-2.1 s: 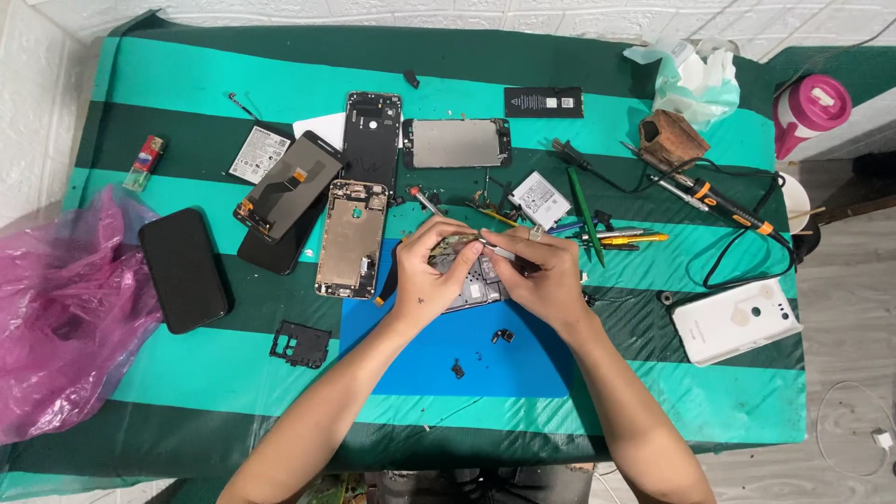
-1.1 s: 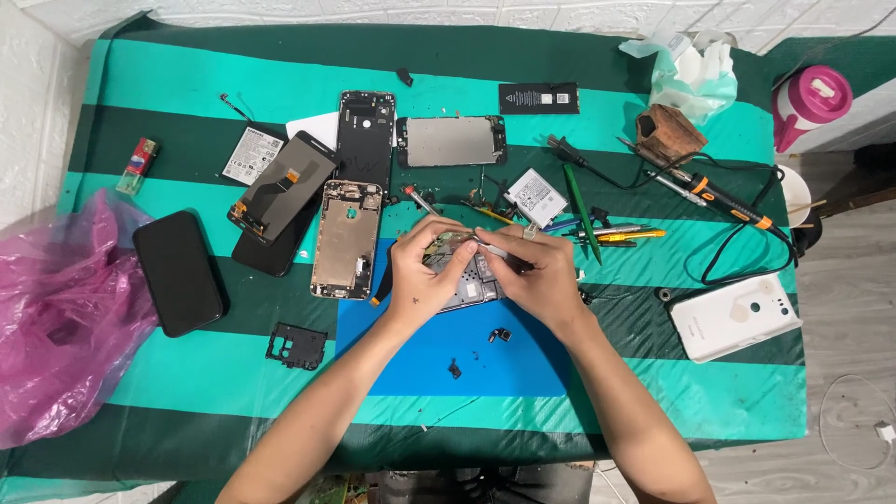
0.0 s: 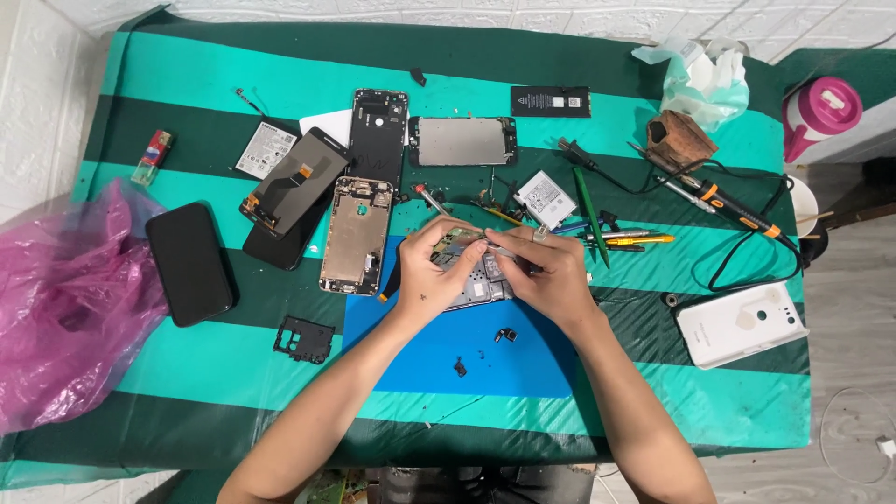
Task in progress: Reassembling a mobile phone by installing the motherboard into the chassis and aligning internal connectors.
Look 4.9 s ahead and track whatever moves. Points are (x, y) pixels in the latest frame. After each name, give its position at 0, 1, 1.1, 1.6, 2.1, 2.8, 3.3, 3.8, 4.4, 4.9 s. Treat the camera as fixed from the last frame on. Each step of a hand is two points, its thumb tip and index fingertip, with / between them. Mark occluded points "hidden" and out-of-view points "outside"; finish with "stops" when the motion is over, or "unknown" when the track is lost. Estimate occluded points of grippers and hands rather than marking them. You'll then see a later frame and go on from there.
green phone motherboard: (456, 245) (456, 244) (456, 244) (456, 248) (456, 255) (459, 256) (456, 255) (457, 256) (454, 262) (455, 270)
left hand: (482, 236)/(482, 231) (483, 237)/(483, 235) (483, 237)/(483, 233) (484, 240)/(484, 238) (485, 246)/(486, 244) (486, 247)/(490, 246) (483, 247)/(487, 248) (482, 248)/(484, 249) (476, 248)/(482, 250) (477, 255)/(482, 256)
right hand: (498, 244)/(483, 235) (495, 245)/(485, 238) (496, 246)/(485, 238) (496, 247)/(486, 240) (500, 251)/(488, 251) (501, 252)/(489, 253) (498, 252)/(488, 255) (496, 258)/(485, 254) (500, 254)/(478, 252) (497, 258)/(478, 257)

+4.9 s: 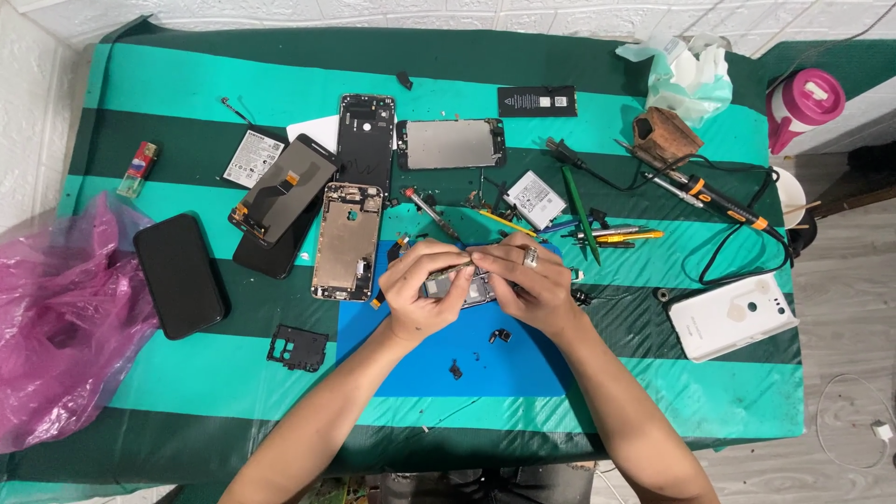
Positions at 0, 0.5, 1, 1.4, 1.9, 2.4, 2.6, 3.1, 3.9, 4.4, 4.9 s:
green phone motherboard: (445, 273) (448, 281) (439, 260) (441, 259) (447, 276) (446, 276) (446, 278) (444, 243) (457, 218) (456, 212) (466, 214)
thin metal tweezers: hidden hidden (511, 248) (507, 247) (507, 247) (505, 249) (506, 249) (510, 239) (517, 224) (495, 237) (516, 240)
left hand: (467, 257)/(472, 258) (472, 266)/(474, 267) (465, 242)/(463, 245) (465, 244)/(469, 246) (476, 260)/(473, 264) (480, 259)/(473, 259) (479, 259)/(472, 264) (460, 254)/(447, 217) (455, 222)/(438, 208) (443, 224)/(428, 200) (448, 226)/(438, 206)
right hand: (487, 260)/(468, 260) (487, 258)/(469, 269) (502, 228)/(490, 230) (498, 230)/(489, 230) (499, 230)/(487, 229) (496, 231)/(485, 231) (496, 231)/(484, 232) (496, 227)/(488, 219) (508, 230)/(502, 202) (487, 245)/(483, 228) (500, 235)/(495, 213)

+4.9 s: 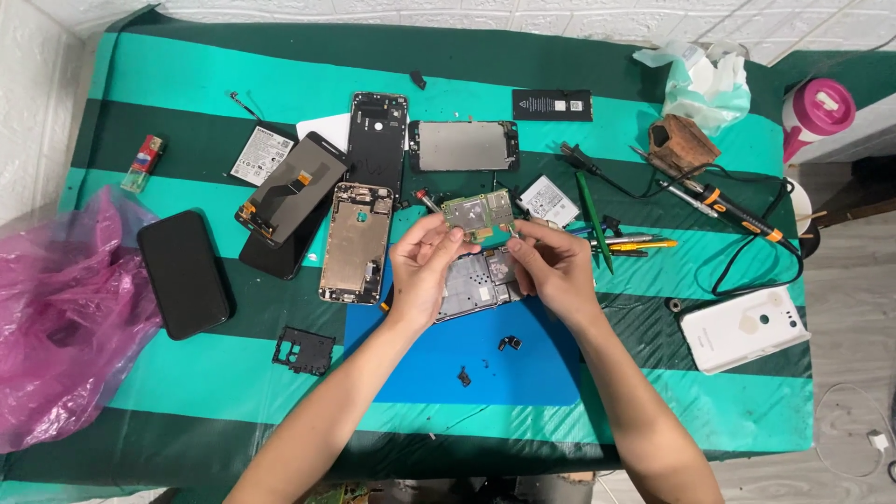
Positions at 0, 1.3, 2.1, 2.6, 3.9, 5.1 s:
green phone motherboard: (479, 220) (485, 232) (483, 225) (483, 225) (484, 231) (486, 236)
thin metal tweezers: (529, 248) (528, 252) (520, 255) (520, 255) (527, 260) (530, 292)
left hand: (460, 232)/(450, 212) (486, 253)/(469, 236) (488, 256)/(471, 241) (489, 256)/(471, 242) (459, 259)/(468, 223) (480, 259)/(469, 258)
right hand: (512, 242)/(508, 220) (499, 241)/(504, 225) (501, 243)/(498, 234) (502, 243)/(497, 241) (502, 252)/(498, 245) (510, 264)/(505, 272)

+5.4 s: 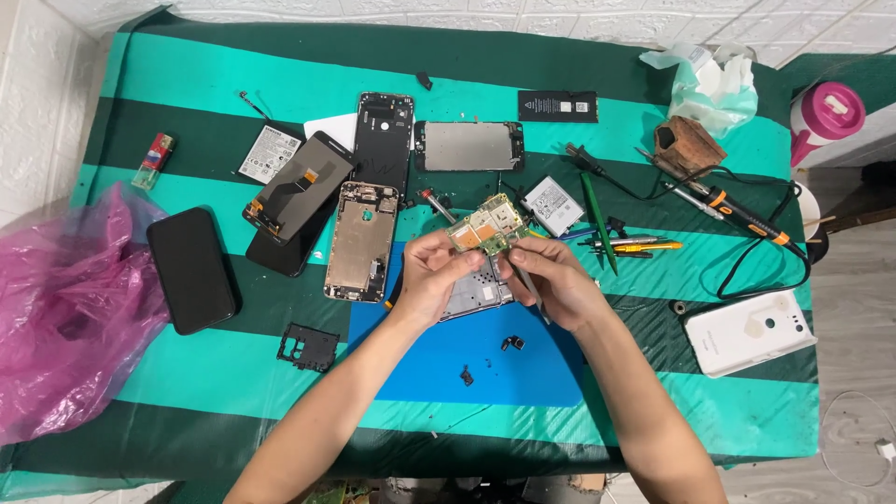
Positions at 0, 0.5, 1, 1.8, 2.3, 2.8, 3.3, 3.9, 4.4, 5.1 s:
green phone motherboard: (487, 228) (486, 230) (473, 225) (475, 244) (478, 244) (482, 245) (474, 239) stops
thin metal tweezers: (532, 290) (528, 253) (535, 253) (515, 259) stops
left hand: (487, 255)/(477, 239) (500, 265)/(485, 235) (490, 249)/(483, 228) (491, 254)/(490, 251) (493, 253)/(494, 252) (496, 250)/(499, 255) (469, 251)/(473, 274) (466, 249)/(477, 258) (466, 253)/(476, 255) (491, 252)/(490, 267)
right hand: (510, 258)/(506, 262) (506, 258)/(507, 244) (522, 239)/(525, 217) (505, 252)/(505, 234) (507, 249)/(503, 233) (506, 248)/(502, 232) (508, 248)/(506, 231) (506, 249)/(504, 235) stops

